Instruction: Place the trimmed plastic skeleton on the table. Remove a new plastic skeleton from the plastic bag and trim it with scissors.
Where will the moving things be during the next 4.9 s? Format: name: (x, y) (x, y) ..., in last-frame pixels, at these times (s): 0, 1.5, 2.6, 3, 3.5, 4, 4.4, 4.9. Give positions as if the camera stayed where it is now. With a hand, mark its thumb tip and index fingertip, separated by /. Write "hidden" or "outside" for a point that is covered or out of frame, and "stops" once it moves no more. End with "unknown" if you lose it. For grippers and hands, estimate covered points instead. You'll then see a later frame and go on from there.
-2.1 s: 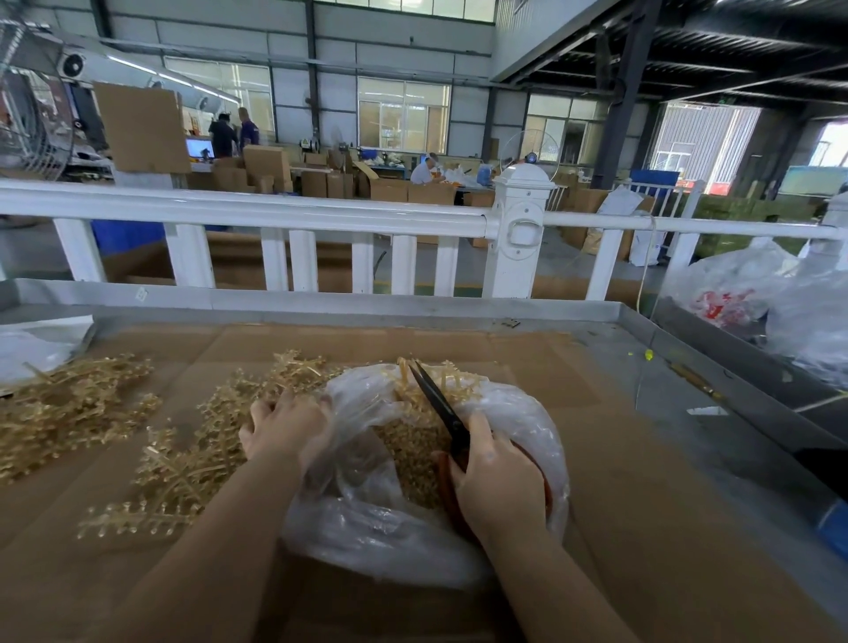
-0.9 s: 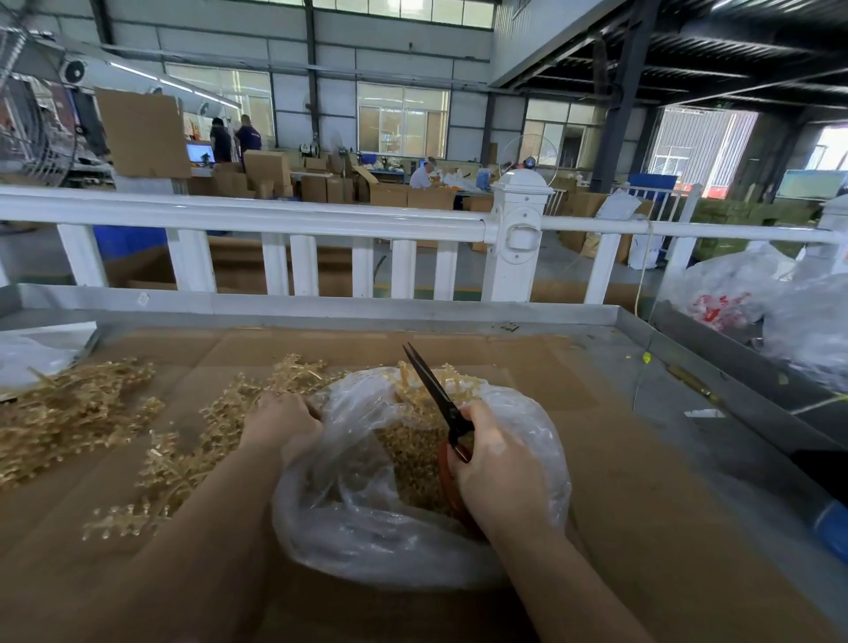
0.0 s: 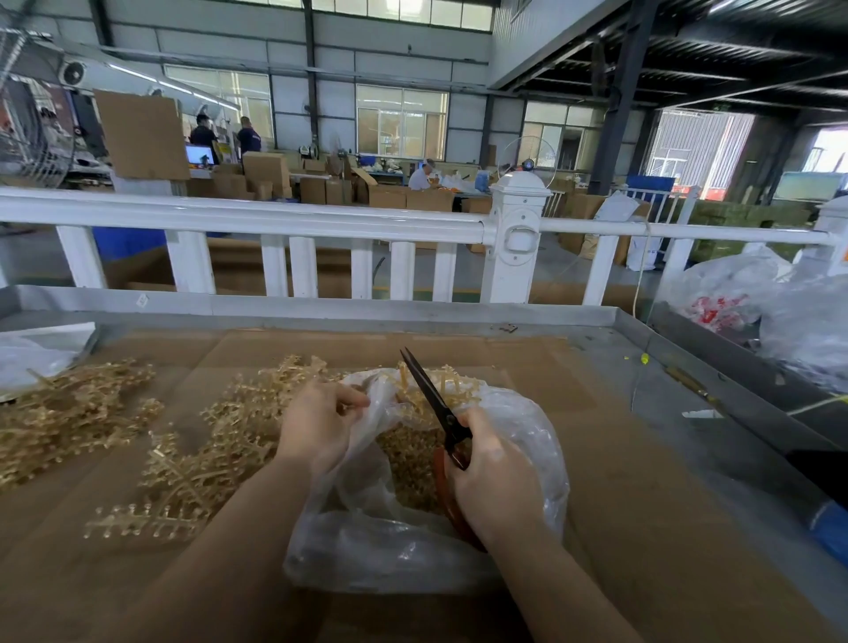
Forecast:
red-handled scissors: (453, 430) (464, 429) (479, 397) (463, 407) (467, 408) (482, 390) (487, 390) (478, 393)
gold plastic branch skeleton: hidden (395, 377) (422, 434) (409, 438) (386, 444) (297, 419) (273, 435) (273, 435)
left hand: (357, 400)/(366, 390) (378, 407)/(355, 390) (399, 460)/(406, 432) (412, 421)/(398, 414) (394, 423)/(373, 418) (304, 373)/(305, 382) (269, 377)/(229, 380) (412, 407)/(388, 408)
right hand: (438, 443)/(449, 411) (446, 445)/(454, 414) (450, 391)/(469, 388) (442, 424)/(450, 404) (446, 415)/(455, 396) (453, 401)/(468, 383) (457, 400)/(474, 382) (462, 406)/(468, 386)

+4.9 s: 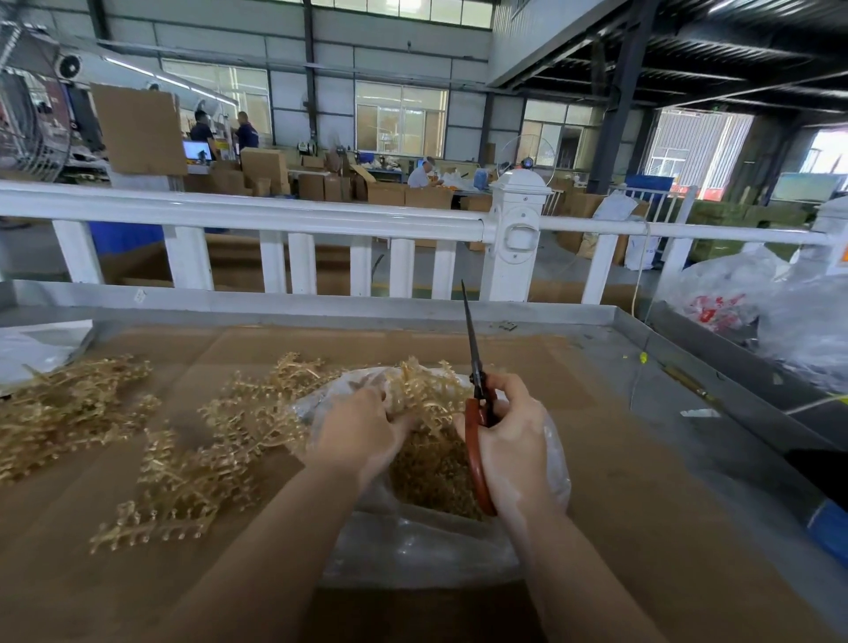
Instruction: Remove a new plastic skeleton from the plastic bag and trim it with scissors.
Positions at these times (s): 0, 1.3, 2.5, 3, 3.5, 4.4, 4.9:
red-handled scissors: (478, 390) (481, 373) (451, 414) (449, 414) (453, 415) (467, 415) (464, 408)
gold plastic branch skeleton: (419, 395) (419, 366) (387, 410) (394, 414) (381, 415) (393, 419) (405, 418)
left hand: (412, 403)/(388, 405) (413, 349)/(414, 354) (412, 415)/(393, 414) (430, 419)/(426, 408) (413, 415)/(403, 408) (428, 427)/(426, 419) (426, 417)/(420, 399)
right hand: (462, 403)/(469, 383) (461, 399)/(469, 372) (437, 440)/(445, 404) (440, 430)/(448, 403) (436, 443)/(446, 407) (433, 427)/(450, 408) (441, 434)/(451, 405)

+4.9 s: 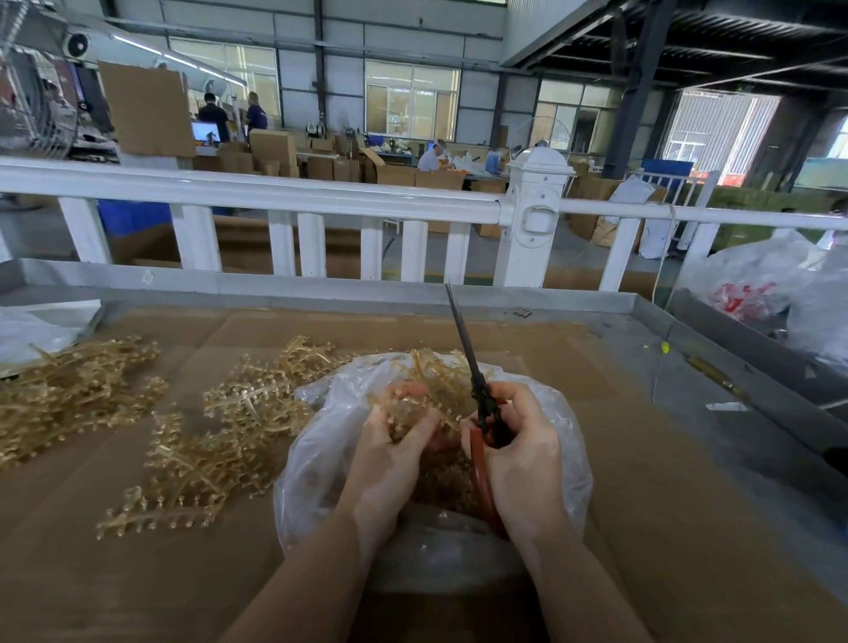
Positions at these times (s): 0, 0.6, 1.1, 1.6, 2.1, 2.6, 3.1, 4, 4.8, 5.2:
red-handled scissors: (482, 399) (534, 385) (530, 386) (517, 385) (506, 390) (500, 391) (493, 392) (450, 426) (451, 424) (457, 424)
gold plastic branch skeleton: (419, 408) (440, 388) (447, 383) (456, 363) (441, 380) (434, 388) (422, 393) (378, 366) (380, 366) (387, 368)
left hand: (441, 407)/(435, 389) (439, 391)/(358, 339) (457, 409)/(458, 400) (440, 376)/(459, 359) (441, 377)/(443, 405) (460, 394)/(457, 405) (446, 396)/(452, 400) (394, 367)/(398, 369) (398, 371)/(404, 376) (406, 375)/(412, 378)
right hand: (457, 426)/(469, 395) (504, 389)/(525, 370) (503, 389)/(525, 372) (482, 393)/(512, 376) (457, 398)/(484, 377) (449, 398)/(476, 377) (449, 402)/(473, 380) (408, 427)/(440, 417) (412, 426)/(443, 429) (416, 426)/(450, 431)

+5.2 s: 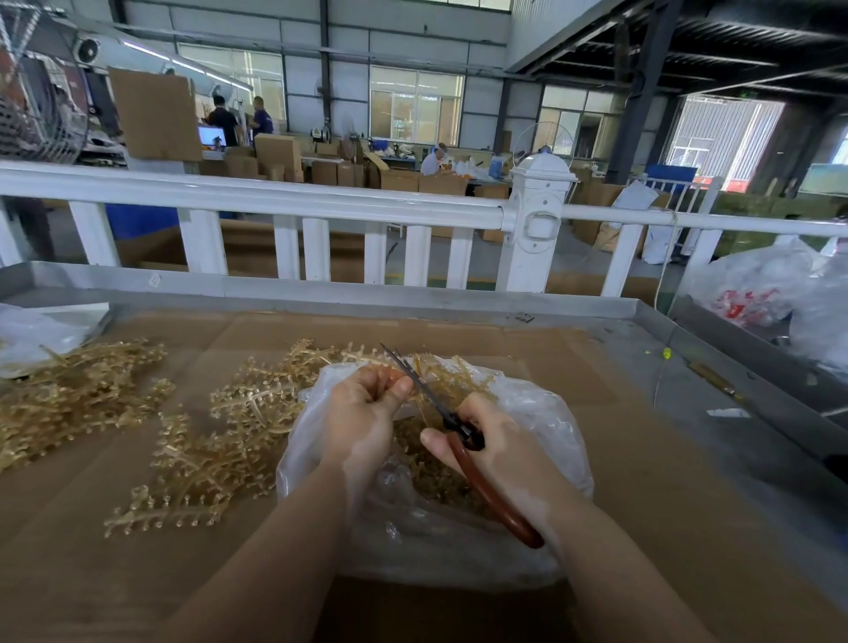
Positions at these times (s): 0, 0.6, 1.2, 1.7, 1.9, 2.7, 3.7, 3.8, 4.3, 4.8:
red-handled scissors: (458, 427) (458, 430) (454, 429) (450, 394) (455, 389) (457, 429) stops
gold plastic branch skeleton: (390, 371) (396, 389) (402, 421) (424, 448) (429, 445) (404, 419) (404, 423) (404, 423) (408, 423) (412, 422)
left hand: (408, 378)/(414, 381) (407, 397)/(409, 391) (419, 415)/(419, 407) (437, 442)/(454, 431) (448, 447)/(449, 433) (405, 397)/(407, 399) (405, 406)/(407, 408) (406, 408)/(410, 409) (406, 413)/(410, 409) (412, 416)/(418, 410)
right hand: (418, 429)/(451, 433) (423, 439)/(453, 437) (416, 440)/(446, 429) (420, 408)/(428, 387) (425, 416)/(435, 384) (421, 439)/(448, 430) stops

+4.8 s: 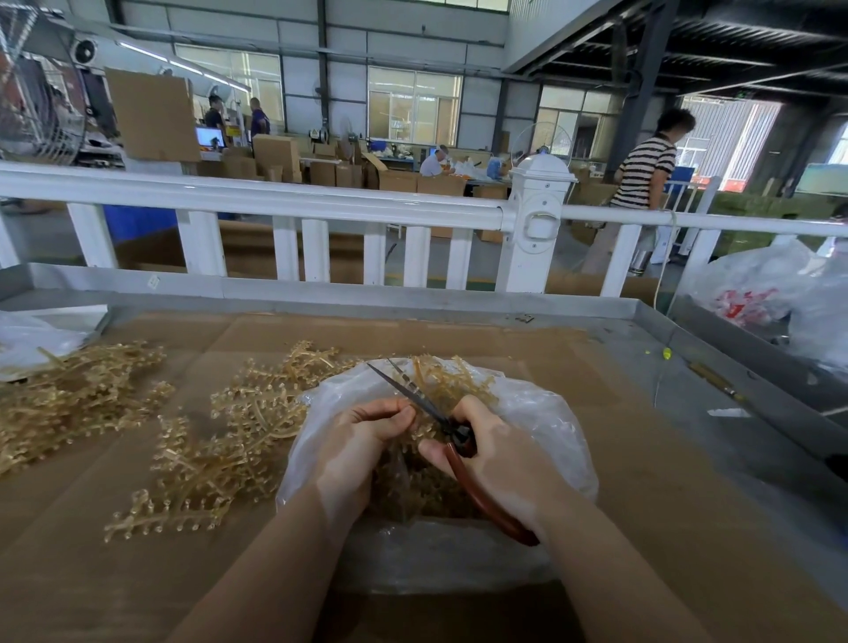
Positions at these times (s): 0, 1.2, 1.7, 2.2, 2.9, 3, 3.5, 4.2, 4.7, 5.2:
red-handled scissors: (454, 430) (475, 414) (469, 386) (495, 374) (482, 385) (479, 389) (449, 380) (479, 377) (455, 418) (452, 443)
gold plastic branch skeleton: (413, 424) (426, 411) (433, 392) (434, 378) (423, 393) (423, 396) (419, 399) (425, 401) (394, 401) (381, 406)
left hand: (413, 418)/(419, 412) (422, 416)/(428, 415) (434, 436)/(429, 396) (430, 426)/(406, 379) (421, 409)/(421, 405) (406, 389)/(409, 404) (429, 406)/(440, 408) (448, 432)/(436, 415) (409, 413)/(396, 417) (394, 412)/(377, 415)
right hand: (418, 438)/(445, 431) (438, 413)/(459, 416) (437, 416)/(448, 382) (448, 387)/(467, 359) (438, 409)/(460, 373) (440, 405)/(460, 376) (413, 399)/(427, 375) (442, 390)/(458, 364) (417, 422)/(433, 399) (421, 455)/(442, 423)

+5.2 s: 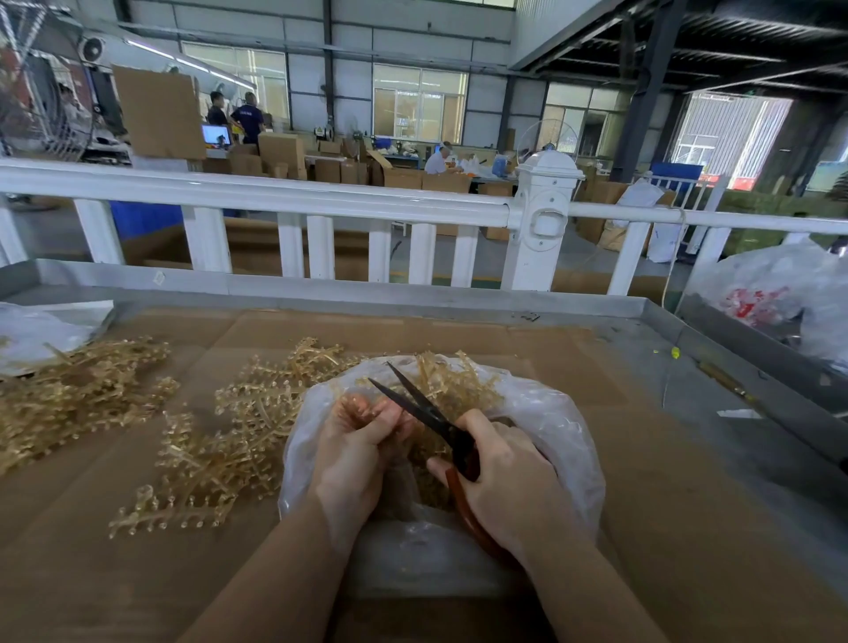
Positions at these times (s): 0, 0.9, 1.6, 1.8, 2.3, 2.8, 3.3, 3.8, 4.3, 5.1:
gold plastic branch skeleton: (387, 403) (385, 401) (388, 400) (388, 400) (395, 405) (401, 405) (405, 400) (403, 403) (409, 407) (420, 413)
left hand: (400, 409)/(383, 412) (406, 416)/(384, 415) (409, 419)/(391, 417) (418, 421)/(416, 395) (406, 406)/(414, 397) (402, 410)/(414, 396) (416, 416)/(430, 404) (414, 418)/(419, 412) (404, 415)/(415, 404) (413, 424)/(416, 396)

